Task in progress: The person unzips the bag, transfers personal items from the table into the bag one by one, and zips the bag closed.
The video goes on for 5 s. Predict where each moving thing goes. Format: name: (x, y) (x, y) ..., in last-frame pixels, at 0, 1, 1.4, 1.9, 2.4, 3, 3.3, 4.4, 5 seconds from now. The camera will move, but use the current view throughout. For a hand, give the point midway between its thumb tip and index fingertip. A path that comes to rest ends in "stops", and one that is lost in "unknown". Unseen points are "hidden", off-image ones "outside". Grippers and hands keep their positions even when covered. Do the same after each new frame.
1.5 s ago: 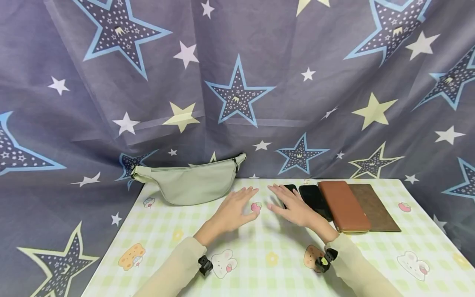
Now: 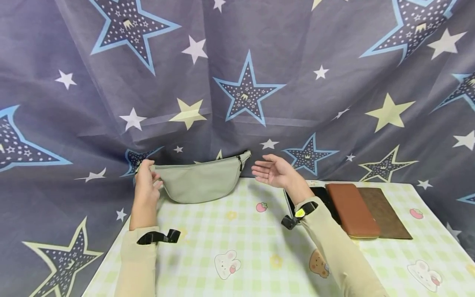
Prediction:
pale green waist bag: (200, 181) (199, 181) (202, 181) (219, 185) (239, 189) stops
left hand: (148, 163) (144, 168) (144, 164) (164, 163) (184, 167) (193, 168) (191, 171) (175, 154) (270, 178)
right hand: (254, 160) (240, 161) (244, 159) (265, 160) (283, 169) (285, 176) stops

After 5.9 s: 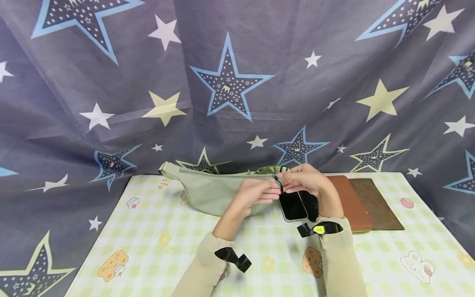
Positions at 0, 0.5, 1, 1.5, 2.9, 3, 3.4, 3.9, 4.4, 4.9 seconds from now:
left hand: (271, 185) (276, 185) (272, 186) (259, 181) (256, 166) (256, 165) (258, 166) (256, 166) (255, 167) (252, 167)

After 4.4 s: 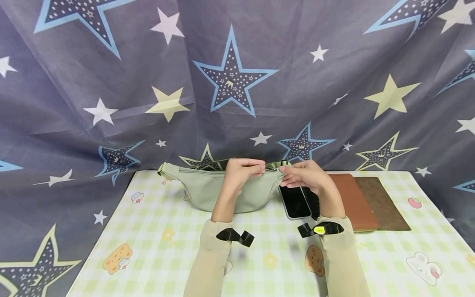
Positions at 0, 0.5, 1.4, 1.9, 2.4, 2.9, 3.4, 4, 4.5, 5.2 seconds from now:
left hand: (258, 165) (255, 164) (253, 166) (252, 167) (243, 166) (239, 167) (247, 168) (248, 169) (245, 167) (244, 167)

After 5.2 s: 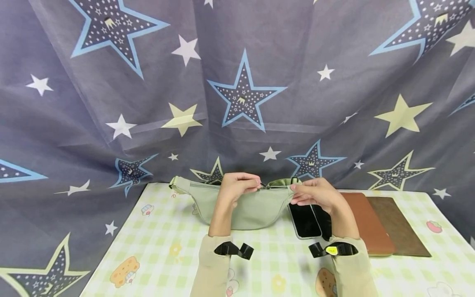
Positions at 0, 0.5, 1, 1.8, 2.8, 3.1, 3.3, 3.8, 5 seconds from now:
left hand: (253, 180) (251, 181) (248, 180) (243, 181) (242, 180) (242, 183) (242, 185) (242, 185) (237, 182)

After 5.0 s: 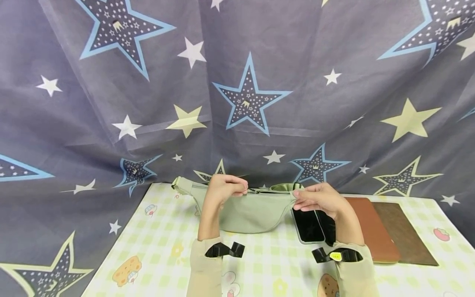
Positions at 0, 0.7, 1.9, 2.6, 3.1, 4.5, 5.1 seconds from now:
left hand: (240, 185) (241, 183) (236, 183) (234, 186) (233, 184) (216, 181) (213, 180)

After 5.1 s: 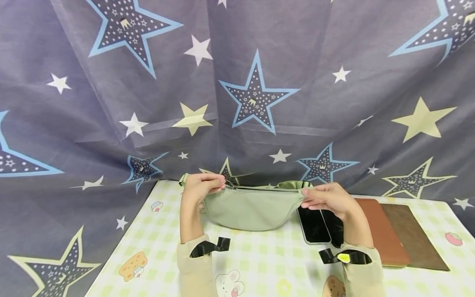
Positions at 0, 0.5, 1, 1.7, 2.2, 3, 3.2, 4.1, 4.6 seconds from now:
left hand: (218, 179) (214, 178) (212, 177) (206, 175) (204, 172) (203, 171) (202, 173) (194, 169) (190, 167)

